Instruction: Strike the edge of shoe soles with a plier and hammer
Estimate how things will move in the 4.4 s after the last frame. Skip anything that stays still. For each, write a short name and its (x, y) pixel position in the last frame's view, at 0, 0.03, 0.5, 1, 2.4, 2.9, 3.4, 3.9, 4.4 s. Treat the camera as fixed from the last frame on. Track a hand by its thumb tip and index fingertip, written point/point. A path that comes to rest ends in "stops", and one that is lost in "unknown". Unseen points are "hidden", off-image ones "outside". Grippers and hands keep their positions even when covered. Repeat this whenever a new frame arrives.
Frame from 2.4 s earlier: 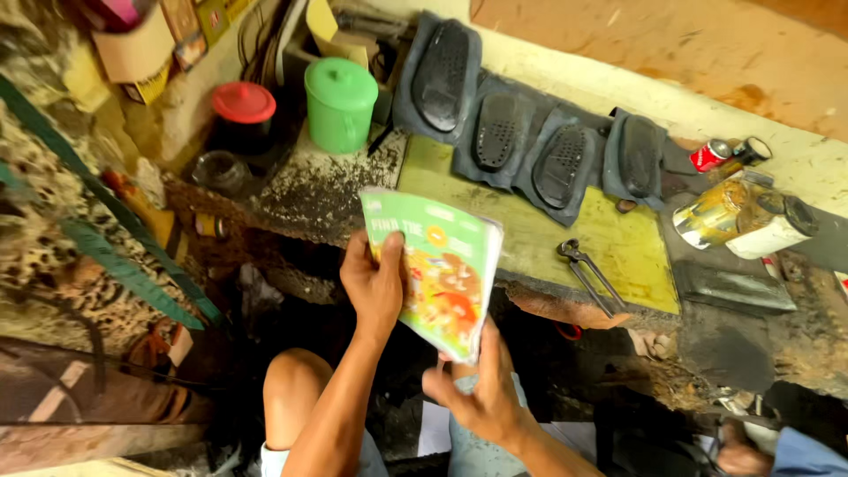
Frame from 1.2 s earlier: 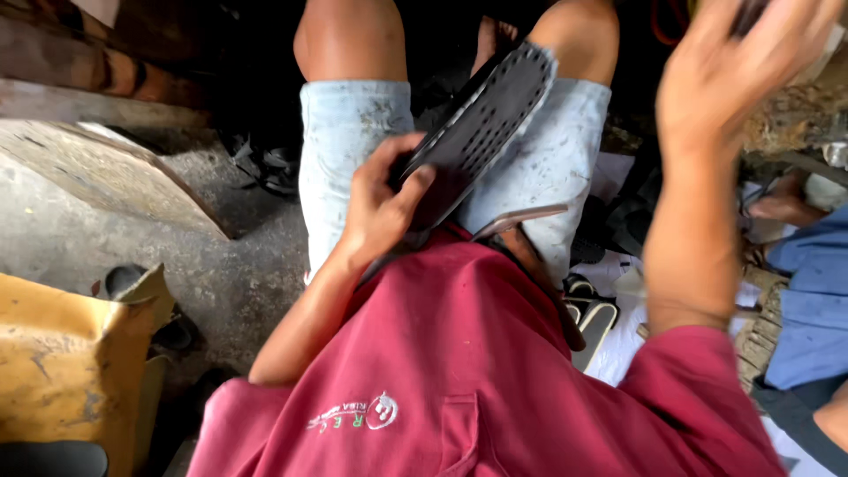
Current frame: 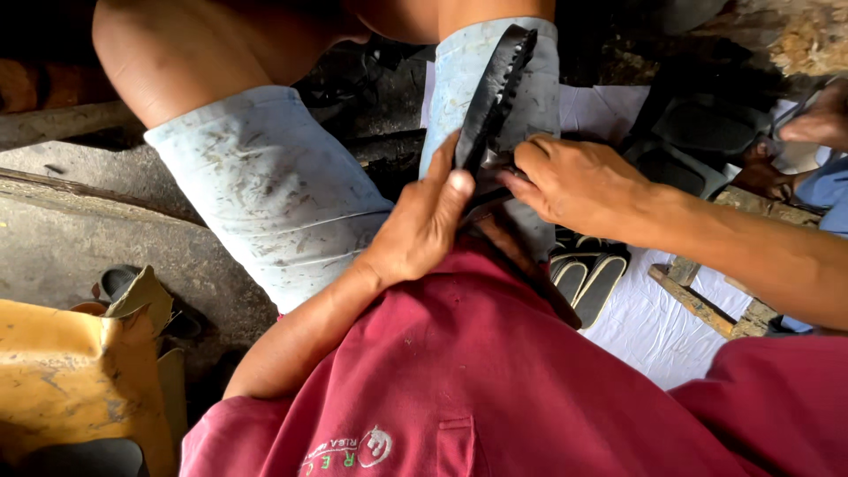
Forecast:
black shoe sole: (488, 113) (485, 115) (528, 152) (493, 129) (507, 128) (517, 129) (524, 128) (507, 119) (456, 170)
metal pliers: (504, 164) (504, 167) (558, 213) (541, 168) (536, 162) (553, 172) (569, 169) (538, 158) (518, 216)
left hand: (471, 177)/(468, 140) (467, 167)/(466, 144) (507, 209)/(496, 182) (480, 179)/(482, 152) (503, 162)/(503, 113) (514, 165)/(509, 103) (526, 160)/(521, 99) (506, 153)/(499, 93) (466, 203)/(459, 118)
right hand: (506, 182)/(535, 174) (504, 185)/(533, 177) (543, 237)/(581, 231) (529, 197)/(559, 195) (531, 182)/(569, 174) (548, 192)/(570, 191) (558, 198)/(592, 202) (530, 180)/(560, 174) (511, 238)/(538, 243)

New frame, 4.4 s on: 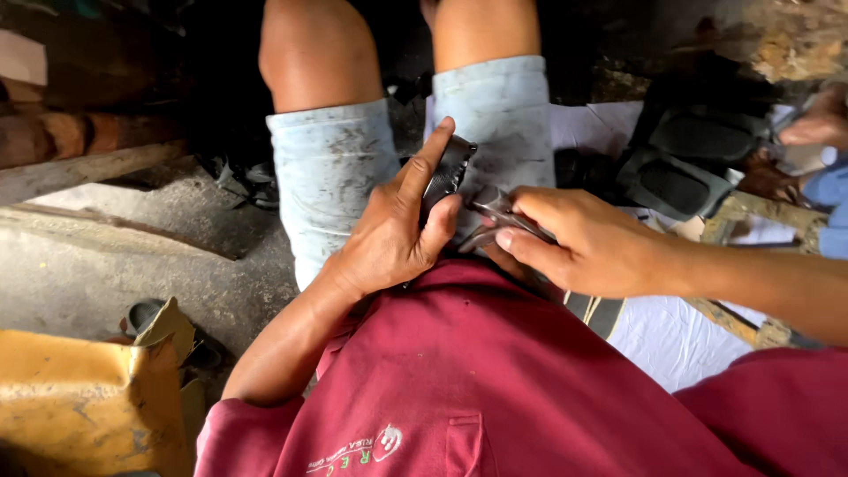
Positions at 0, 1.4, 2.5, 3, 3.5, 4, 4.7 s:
black shoe sole: (447, 176) (439, 194) (447, 222) (404, 223) (425, 225) (388, 164) (397, 177)
metal pliers: (509, 216) (473, 229) (496, 255) (445, 265) (469, 257) (421, 220) (410, 235)
left hand: (457, 205)/(446, 129) (435, 228)/(435, 151) (450, 254)/(447, 177) (398, 247)/(407, 181) (425, 262)/(423, 186) (379, 193)/(382, 130) (379, 219)/(381, 155)
right hand: (504, 238)/(530, 242) (469, 244)/(481, 230) (483, 284)/(489, 288) (436, 289)/(444, 280) (460, 285)/(472, 290) (413, 242)/(410, 233) (404, 258)/(418, 249)

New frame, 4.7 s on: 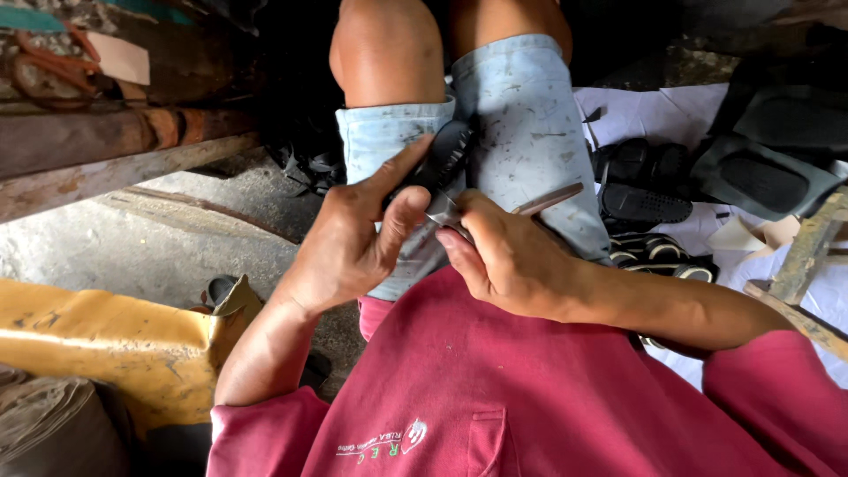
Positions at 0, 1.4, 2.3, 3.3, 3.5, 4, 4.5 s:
black shoe sole: (441, 162) (425, 166) (492, 125) (518, 144) (521, 168) (507, 193) (517, 190)
metal pliers: (453, 220) (436, 224) (484, 216) (577, 271) (563, 252) (530, 284) (542, 283)
left hand: (422, 201)/(426, 140) (390, 223)/(398, 182) (439, 223)/(453, 180) (472, 222)/(471, 245) (493, 267)/(489, 255) (487, 283)/(505, 281) (498, 283)/(501, 261)
right hand: (446, 243)/(460, 235) (431, 247)/(440, 245) (480, 235)/(496, 230) (554, 293)/(598, 286) (542, 283)/(560, 268) (531, 302)/(558, 283) (539, 303)/(558, 297)

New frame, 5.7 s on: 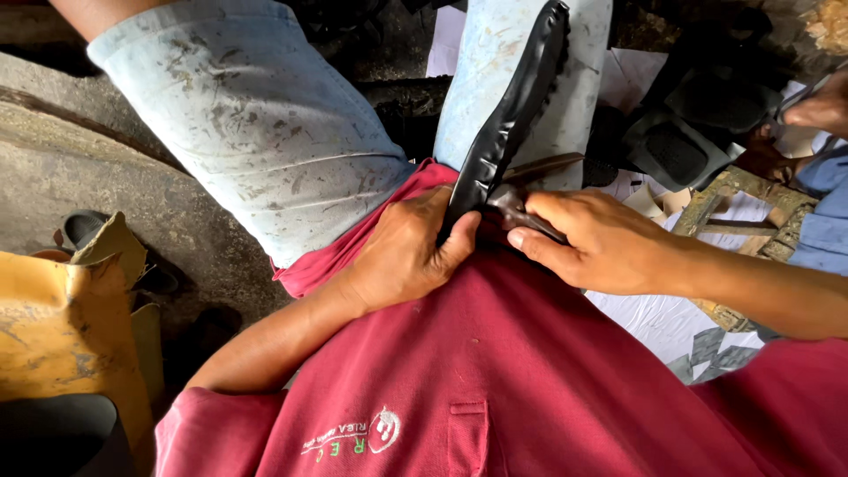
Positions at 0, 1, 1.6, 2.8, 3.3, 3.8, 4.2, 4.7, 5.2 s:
black shoe sole: (509, 122) (510, 128) (533, 123) (524, 114) (531, 124) (537, 125) (556, 89) stops
metal pliers: (525, 217) (506, 202) (540, 188) (532, 163) (568, 169) (556, 152) (603, 124) (591, 135) (556, 131)
left hand: (481, 218)/(465, 219) (477, 195)/(495, 173) (506, 201)/(512, 138) (496, 206)/(483, 137) (524, 158)/(520, 156) (533, 136)/(532, 115) (543, 132)/(538, 111) (539, 119)/(558, 72) (539, 114)/(551, 51)
right hand: (512, 239)/(542, 238) (511, 209)/(546, 208) (540, 215)/(580, 209) (533, 184)/(571, 171) (558, 189)/(589, 187) (553, 170)/(581, 167) (584, 154)/(614, 148) (570, 162)/(587, 154) (551, 148)/(584, 146)

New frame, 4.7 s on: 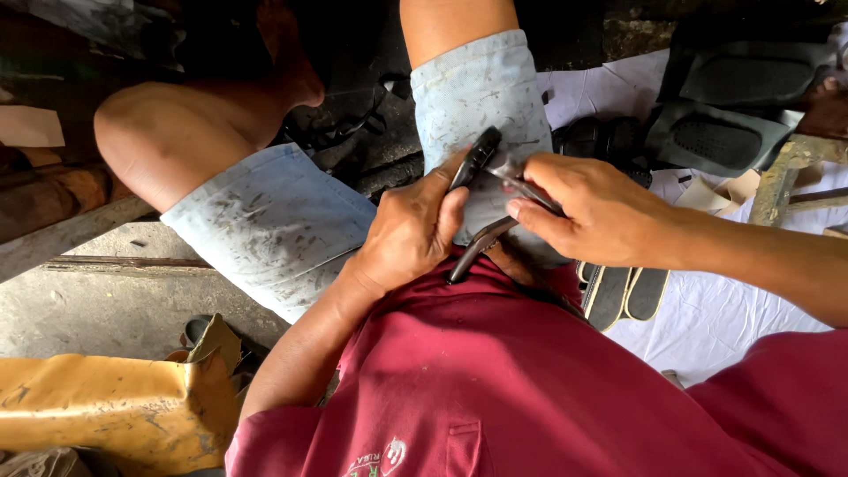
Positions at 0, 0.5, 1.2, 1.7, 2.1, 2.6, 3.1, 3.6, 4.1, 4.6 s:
black shoe sole: (470, 166) (466, 163) (456, 165) (457, 169) (448, 178) (433, 186) (427, 213) (310, 233) (336, 243) (322, 257)
metal pliers: (525, 187) (488, 193) (480, 190) (500, 194) (475, 182) (476, 197) (466, 241) (339, 247) (373, 275) (359, 298)
left hand: (459, 193)/(470, 150) (454, 191)/(460, 138) (448, 196)/(447, 140) (456, 190)/(457, 140) (441, 186)/(449, 133) (423, 161)/(433, 162) (417, 245)/(423, 188) (279, 255)/(305, 209) (322, 277)/(333, 227) (292, 269)/(311, 237)
right hand: (512, 214)/(529, 202) (488, 208)/(518, 199) (480, 200)/(504, 192) (491, 216)/(525, 229) (479, 199)/(502, 195) (467, 209)/(494, 201) (457, 262)/(489, 284) (341, 265)/(360, 247) (364, 298)/(384, 300) (351, 318)/(366, 301)

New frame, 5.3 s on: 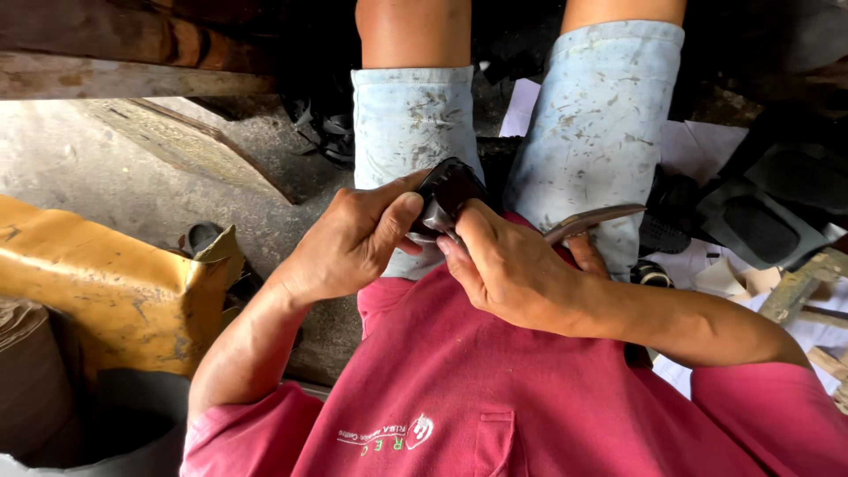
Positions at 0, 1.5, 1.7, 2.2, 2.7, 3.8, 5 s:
black shoe sole: (448, 193) (509, 125) (490, 124) (498, 130) (491, 134) (561, 163) (566, 173)
metal pliers: (444, 225) (501, 208) (465, 199) (482, 207) (490, 219) (543, 262) (556, 289)
left hand: (414, 200)/(432, 196) (460, 189)/(480, 141) (434, 175)/(456, 137) (440, 194)/(461, 153) (438, 193)/(460, 160) (497, 249)/(523, 200) (516, 274)/(520, 216)
right hand: (443, 252)/(455, 241) (491, 222)/(503, 226) (457, 212)/(468, 208) (476, 223)/(488, 222) (480, 239)/(492, 232) (530, 276)/(553, 275) (546, 303)/(558, 297)

